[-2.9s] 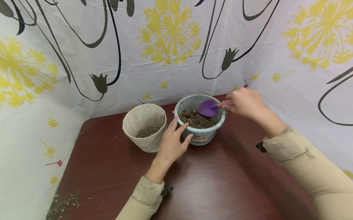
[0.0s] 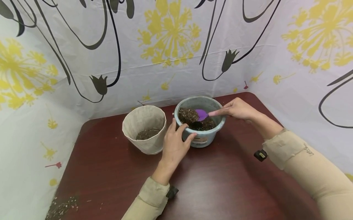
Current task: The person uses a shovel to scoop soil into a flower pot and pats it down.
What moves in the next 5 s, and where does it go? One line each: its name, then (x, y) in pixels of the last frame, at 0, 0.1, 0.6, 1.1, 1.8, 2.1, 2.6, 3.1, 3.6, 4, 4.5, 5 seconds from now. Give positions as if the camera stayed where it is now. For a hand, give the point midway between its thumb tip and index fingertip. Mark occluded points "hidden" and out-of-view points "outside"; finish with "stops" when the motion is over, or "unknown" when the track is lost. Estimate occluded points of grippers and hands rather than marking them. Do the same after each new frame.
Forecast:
purple shovel with pink handle: (207, 114) (208, 114) (210, 114) (211, 112) (203, 107) (197, 108) (182, 110) (172, 112) (166, 114) stops
left hand: (195, 130) (196, 130) (195, 130) (193, 127) (180, 126) (173, 126) (160, 129) (150, 133) (145, 136) (144, 138) (144, 138) (147, 131)
right hand: (218, 116) (221, 116) (226, 118) (223, 113) (214, 106) (209, 107) (195, 111) (186, 113) (184, 115) (174, 116) stops

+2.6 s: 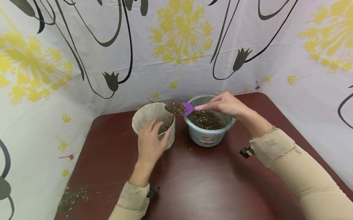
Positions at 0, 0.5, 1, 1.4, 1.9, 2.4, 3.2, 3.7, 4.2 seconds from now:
purple shovel with pink handle: (192, 109) (182, 110) (176, 112) (173, 113) (171, 112) (174, 111) (196, 105) (210, 107) (213, 113)
left hand: (170, 127) (160, 131) (154, 133) (154, 135) (153, 135) (156, 128) (178, 129) (195, 131) (202, 131)
right hand: (206, 110) (196, 112) (194, 114) (184, 114) (184, 114) (185, 112) (209, 108) (222, 108) (223, 113)

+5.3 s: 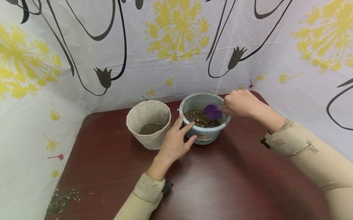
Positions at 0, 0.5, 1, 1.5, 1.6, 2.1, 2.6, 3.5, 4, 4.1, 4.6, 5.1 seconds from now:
purple shovel with pink handle: (219, 110) (213, 117) (209, 117) (211, 115) (211, 115) (215, 112) (221, 113) (221, 110) (218, 106) (216, 106) (209, 106) (198, 108)
left hand: (198, 129) (198, 130) (198, 130) (199, 130) (199, 130) (198, 129) (199, 129) (198, 128) (194, 123) (192, 123) (181, 123) (172, 126)
right hand: (229, 111) (220, 115) (217, 114) (221, 113) (222, 113) (227, 112) (234, 112) (234, 110) (231, 106) (229, 105) (221, 104) (217, 110)

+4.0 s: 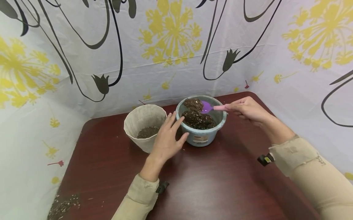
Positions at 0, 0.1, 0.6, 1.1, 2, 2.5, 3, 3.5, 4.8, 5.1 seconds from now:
purple shovel with pink handle: (212, 108) (210, 108) (203, 108) (192, 110) (173, 114) (165, 115) (163, 115) (163, 116) (191, 107) (200, 106)
left hand: (189, 125) (187, 125) (177, 125) (168, 128) (146, 132) (145, 135) (145, 135) (145, 132) (175, 129) (184, 129)
right hand: (224, 107) (222, 106) (215, 106) (210, 111) (184, 111) (175, 113) (176, 117) (178, 119) (202, 107) (212, 106)

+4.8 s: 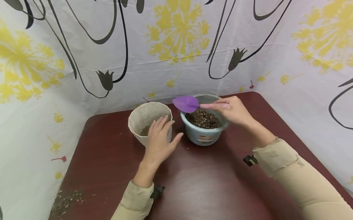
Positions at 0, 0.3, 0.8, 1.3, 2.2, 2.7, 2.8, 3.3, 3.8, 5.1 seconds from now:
purple shovel with pink handle: (198, 106) (208, 105) (222, 107) (221, 113) (209, 119) (211, 118) (211, 118) (212, 116) (215, 114) (217, 110)
left hand: (181, 128) (190, 128) (200, 129) (199, 128) (199, 129) (199, 129) (200, 129) (199, 130) (200, 129) (201, 126)
right hand: (209, 106) (219, 105) (232, 107) (232, 114) (221, 121) (218, 117) (220, 117) (223, 115) (226, 113) (228, 109)

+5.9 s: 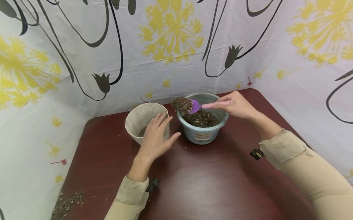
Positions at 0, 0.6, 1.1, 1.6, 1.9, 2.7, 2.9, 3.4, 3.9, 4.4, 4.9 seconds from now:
purple shovel with pink handle: (200, 107) (184, 109) (178, 110) (172, 111) (170, 111) (167, 111) (166, 111) (165, 111) (167, 111) (176, 106) (188, 104)
left hand: (179, 125) (167, 129) (158, 131) (150, 137) (149, 137) (148, 137) (148, 137) (148, 137) (151, 133) (163, 131) (176, 130)
right hand: (211, 105) (196, 108) (188, 109) (181, 111) (182, 114) (180, 112) (180, 113) (180, 113) (180, 112) (189, 107) (202, 106)

